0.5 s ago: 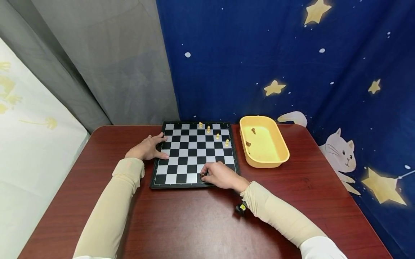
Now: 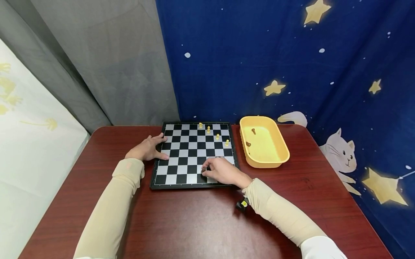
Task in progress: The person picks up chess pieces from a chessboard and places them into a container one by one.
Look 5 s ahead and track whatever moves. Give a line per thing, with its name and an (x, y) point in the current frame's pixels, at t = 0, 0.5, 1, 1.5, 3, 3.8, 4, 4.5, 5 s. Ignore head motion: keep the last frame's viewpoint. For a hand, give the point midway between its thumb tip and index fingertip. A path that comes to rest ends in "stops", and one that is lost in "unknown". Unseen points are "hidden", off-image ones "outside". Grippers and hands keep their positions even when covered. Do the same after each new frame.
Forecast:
small black chess piece: (204, 170) (213, 155) (224, 145) (236, 136) (258, 133) hidden hidden hidden hidden
right hand: (198, 172) (208, 159) (220, 149) (231, 142) (253, 138) (250, 135) (248, 134) (239, 131) (230, 133)

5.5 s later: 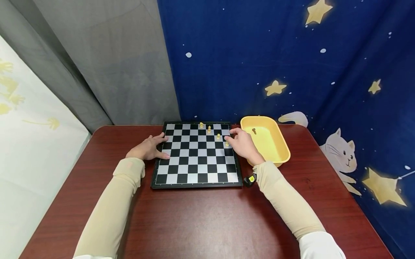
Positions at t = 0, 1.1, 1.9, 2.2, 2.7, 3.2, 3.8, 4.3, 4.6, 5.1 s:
cream chess pawn: (228, 144) (228, 141) (228, 142) (228, 143) (228, 142) (227, 142) (226, 141) (221, 138) (224, 136) (229, 132)
right hand: (224, 134) (222, 139) (222, 147) (223, 147) (224, 147) (223, 146) (221, 145) (217, 142) (219, 139) (224, 135)

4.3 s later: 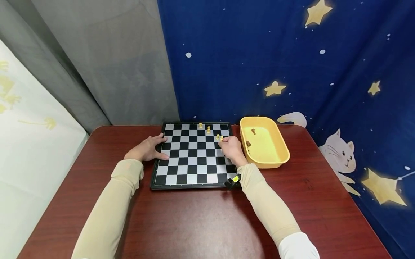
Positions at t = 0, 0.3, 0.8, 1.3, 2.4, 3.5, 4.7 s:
cream chess pawn: (221, 139) (224, 136) (228, 132) (236, 129) (256, 130) (250, 142) (250, 142)
right hand: (216, 142) (218, 140) (223, 136) (231, 133) (252, 133) (255, 131) (225, 131)

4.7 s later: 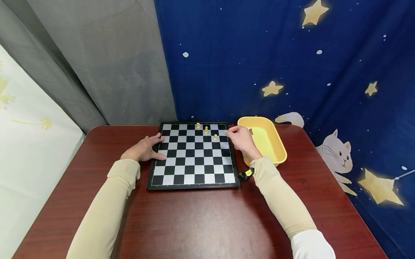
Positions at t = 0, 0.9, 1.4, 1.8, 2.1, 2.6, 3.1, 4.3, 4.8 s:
right hand: (223, 131) (213, 133) (213, 133) (211, 134) (211, 136) stops

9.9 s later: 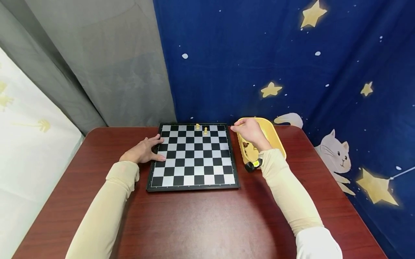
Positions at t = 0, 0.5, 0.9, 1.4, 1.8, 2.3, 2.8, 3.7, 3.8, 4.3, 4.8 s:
right hand: (230, 127) (218, 128) (212, 126) (206, 127) (203, 129) stops

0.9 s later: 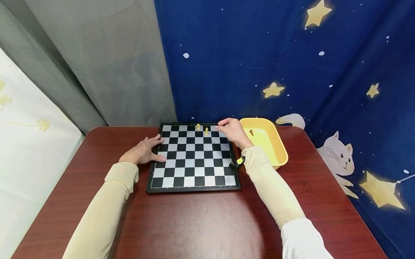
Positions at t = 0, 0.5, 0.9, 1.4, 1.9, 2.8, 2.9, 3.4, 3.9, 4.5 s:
right hand: (213, 126) (207, 127) (204, 129) (202, 131) (202, 132) (202, 133) (202, 132) (202, 133) (204, 132) (206, 132)

